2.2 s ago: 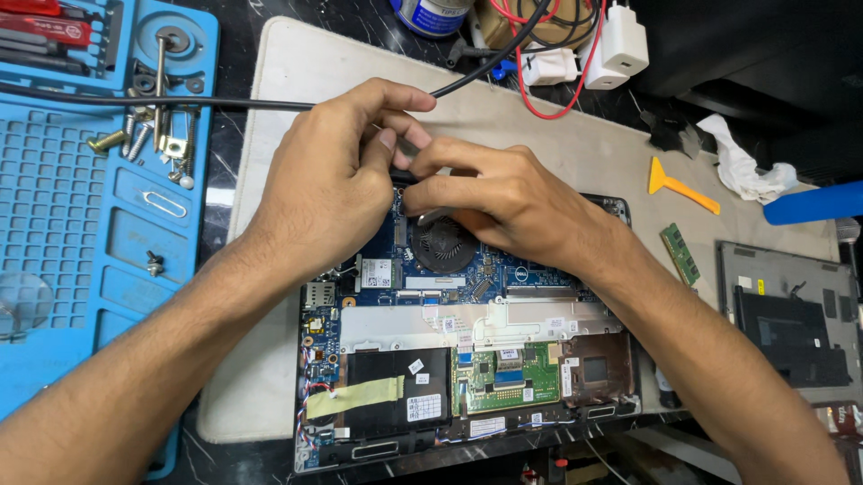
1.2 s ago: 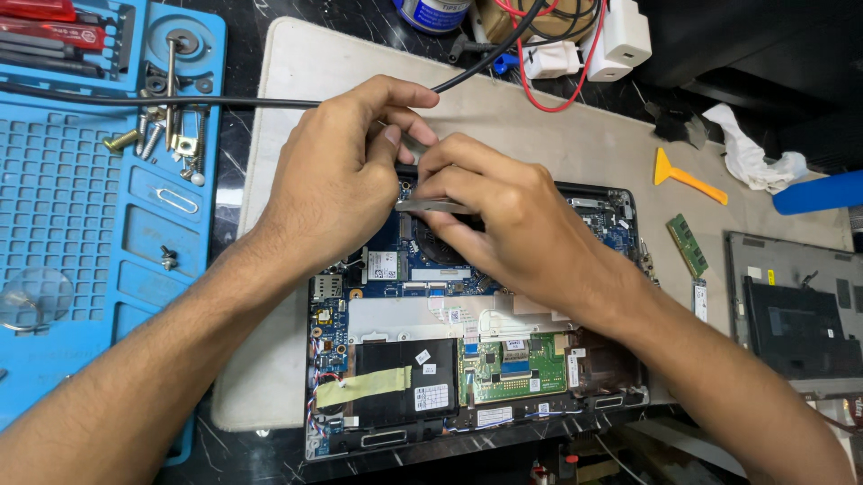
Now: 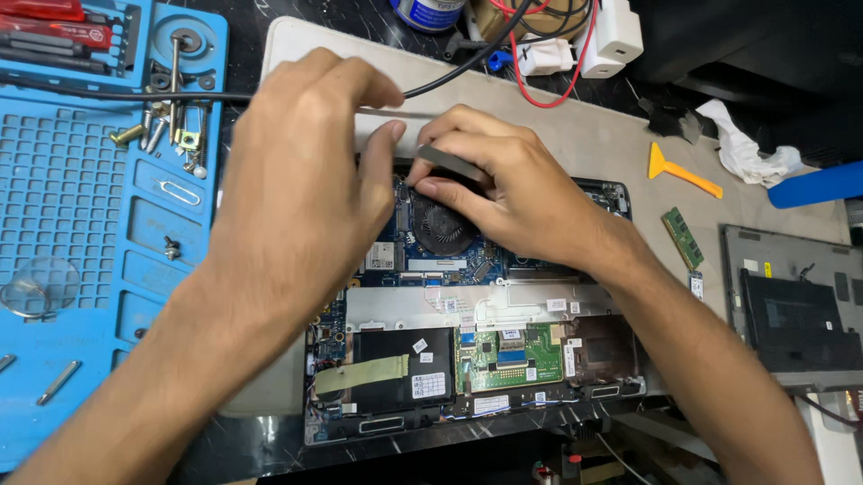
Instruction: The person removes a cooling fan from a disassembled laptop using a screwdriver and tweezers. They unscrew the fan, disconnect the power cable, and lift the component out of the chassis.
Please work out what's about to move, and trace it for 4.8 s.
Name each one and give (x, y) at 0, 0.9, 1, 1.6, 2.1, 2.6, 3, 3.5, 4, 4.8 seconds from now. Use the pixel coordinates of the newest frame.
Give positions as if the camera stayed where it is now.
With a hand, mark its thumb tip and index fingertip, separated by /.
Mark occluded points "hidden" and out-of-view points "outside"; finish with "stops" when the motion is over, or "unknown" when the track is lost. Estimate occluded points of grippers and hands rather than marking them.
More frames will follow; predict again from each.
metal tweezers: (450, 164) (450, 161) (449, 161) (446, 161) (435, 161) (428, 159) (424, 156) (449, 158) (444, 184) (433, 183)
left hand: (384, 126)/(388, 103) (411, 213)/(413, 203) (413, 211)/(415, 198) (415, 208)/(417, 198) (411, 213)/(412, 206) (412, 208)/(414, 206) (391, 201)/(396, 198) (372, 179)/(373, 175) (400, 123)/(392, 125) (371, 129)/(398, 125)
right hand: (416, 181)/(413, 182) (420, 186)/(412, 187) (417, 187)/(411, 187) (419, 185)/(412, 186) (410, 180)/(400, 176) (404, 177)/(399, 178) (400, 175)/(398, 178) (413, 188)/(406, 180) (418, 194)/(421, 193) (418, 193)/(416, 184)

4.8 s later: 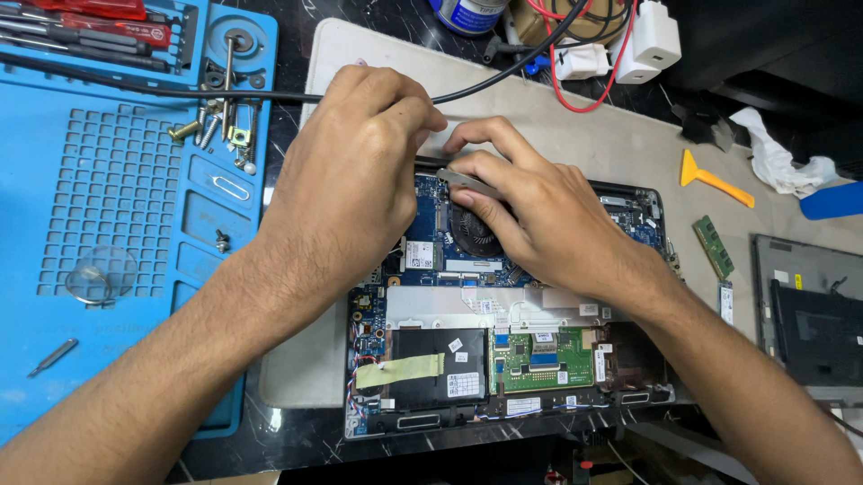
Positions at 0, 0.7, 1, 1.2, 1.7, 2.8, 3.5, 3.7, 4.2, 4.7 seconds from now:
metal tweezers: (468, 183) (570, 210) (572, 185) (567, 169) (548, 162) (544, 197) (508, 160) (502, 158) (499, 158) (557, 180)
opened laptop: (510, 298) (508, 299) (506, 300) (505, 299) (503, 300) (506, 322) stops
left hand: (412, 127)/(438, 124) (495, 277)/(473, 168) (489, 275)/(482, 172) (486, 274)/(481, 174) (477, 274)/(451, 156) (458, 182)/(446, 196) (459, 180)/(446, 198) stops
right hand: (454, 192)/(450, 183) (530, 218)/(513, 185) (526, 203)/(516, 199) (520, 203)/(518, 204) (513, 204)/(514, 203) (504, 224)/(484, 206) (470, 213)/(483, 206) (466, 202)/(486, 199) (462, 194)/(498, 199) (519, 239)/(523, 211)

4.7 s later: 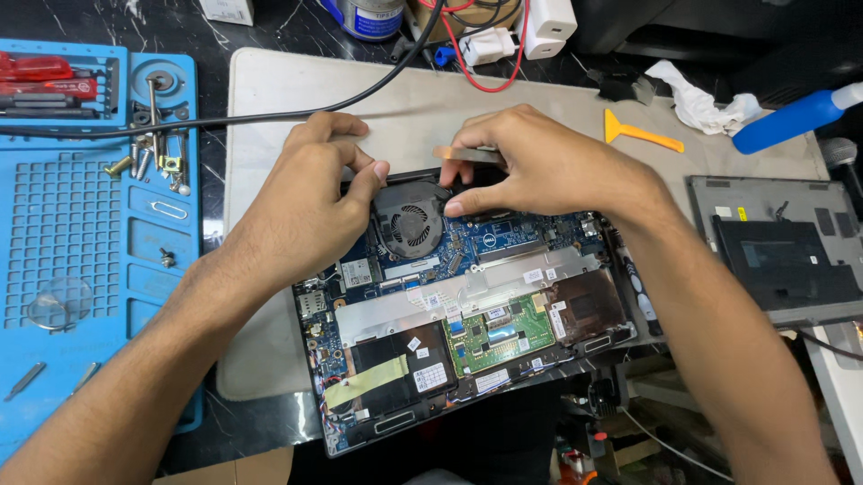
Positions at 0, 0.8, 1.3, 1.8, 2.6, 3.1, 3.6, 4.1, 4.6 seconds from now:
cooling fan with heatsink: (410, 222) (414, 219) (419, 218) (421, 213) (415, 197) (412, 188) (411, 182) (405, 176) (397, 175)
metal tweezers: (472, 155) (473, 168) (478, 161) (475, 155) (507, 100) (532, 55) (535, 70) (511, 51) (454, 48)
left hand: (379, 164)/(378, 191) (358, 157)/(382, 171) (387, 202)/(376, 198) (435, 274)/(433, 152) (430, 232)/(421, 157) (423, 218)/(415, 157) (445, 223)/(393, 111) (444, 203)/(380, 92) (358, 162)/(356, 102)
right hand: (448, 214)/(450, 189) (451, 199)/(480, 215) (460, 192)/(480, 208) (451, 186)/(495, 199) (501, 101)/(479, 136) (515, 64)/(483, 126) (494, 97)/(460, 74) (456, 79)/(440, 51) (411, 71)/(441, 90)

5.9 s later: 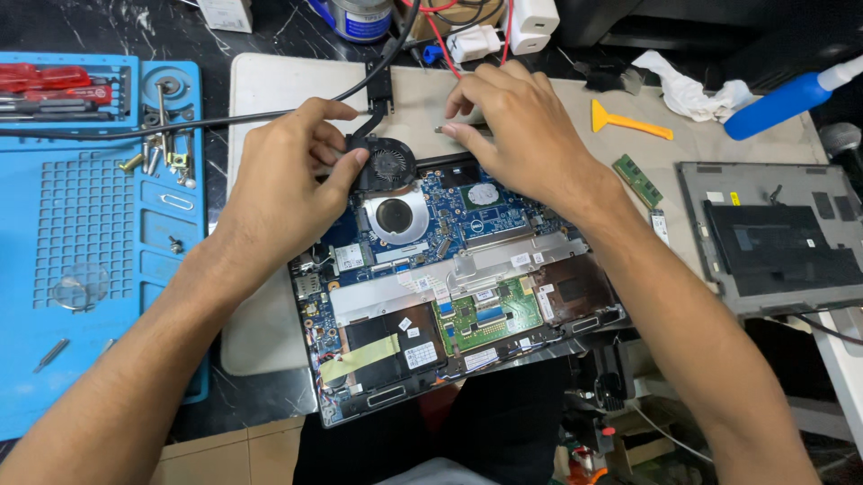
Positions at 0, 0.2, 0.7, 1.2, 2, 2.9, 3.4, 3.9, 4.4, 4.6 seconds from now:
cooling fan with heatsink: (387, 163) (379, 165) (372, 162) (379, 145) (378, 161) stops
left hand: (359, 155)/(357, 119) (370, 155)/(362, 114) (335, 136)/(350, 117) (332, 139)/(351, 115) (335, 169)/(369, 137) (330, 167)/(369, 143) (331, 169)/(369, 145) (333, 167)/(368, 147) stops
right hand: (447, 130)/(455, 119) (396, 179)/(404, 167) (362, 187)/(351, 186) (361, 183)/(358, 181) (364, 183)/(364, 184) (362, 174)/(365, 191) (361, 174)/(363, 190) (357, 174)/(364, 188) stops

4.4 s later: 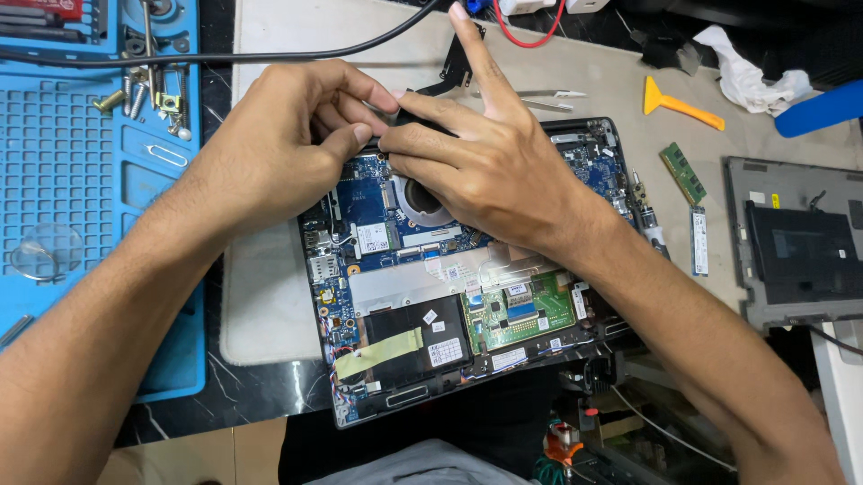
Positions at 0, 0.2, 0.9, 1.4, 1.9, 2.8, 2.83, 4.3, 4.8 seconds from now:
cooling fan with heatsink: (421, 121) (420, 123) (420, 125) (421, 124) (444, 107) (447, 127) (447, 127) (440, 47) (408, 87)
left hand: (357, 127)/(397, 107) (357, 126)/(396, 112) (354, 127)/(396, 114) (357, 127)/(395, 110) (354, 129)/(394, 113) (364, 124)/(398, 108) (362, 125)/(398, 106) (403, 37)/(409, 38) (371, 123)/(394, 111)
right hand: (387, 145)/(394, 156) (387, 146)/(393, 156) (383, 144)/(386, 150) (381, 145)/(387, 155) (417, 135)/(415, 146) (485, 170)/(436, 87) (484, 170)/(434, 84) (574, 42)/outside (508, 83)/(494, 42)

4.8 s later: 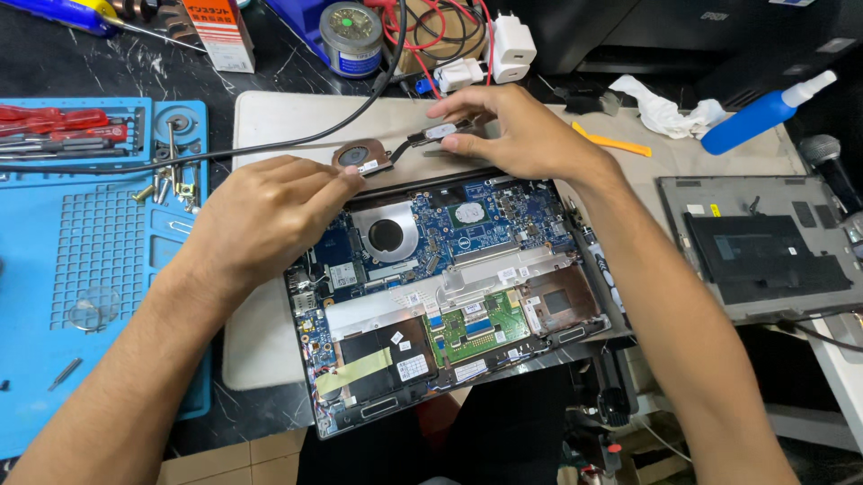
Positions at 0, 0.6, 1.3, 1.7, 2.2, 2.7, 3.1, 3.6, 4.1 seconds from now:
cooling fan with heatsink: (363, 159) (341, 162) stops
black and white screwdriver: (603, 268) (603, 268) (603, 268) (603, 268) (613, 252) (598, 265) (502, 220) (420, 148) (407, 150)
left hand: (335, 189)/(351, 178) (325, 171)/(323, 154) (351, 182)/(356, 151) (430, 217)/(436, 201) (462, 193)/(480, 197) (470, 229)/(476, 216) (397, 211)/(391, 210) (362, 213)/(353, 211) (288, 195)/(325, 165)
right hand: (443, 146)/(429, 118) (413, 149)/(399, 125) (509, 174)/(493, 155) (584, 251)/(611, 233) (609, 270)/(610, 244) (584, 265)/(577, 241) (501, 223)/(506, 203) (433, 130)/(464, 107) (417, 132)/(453, 111)

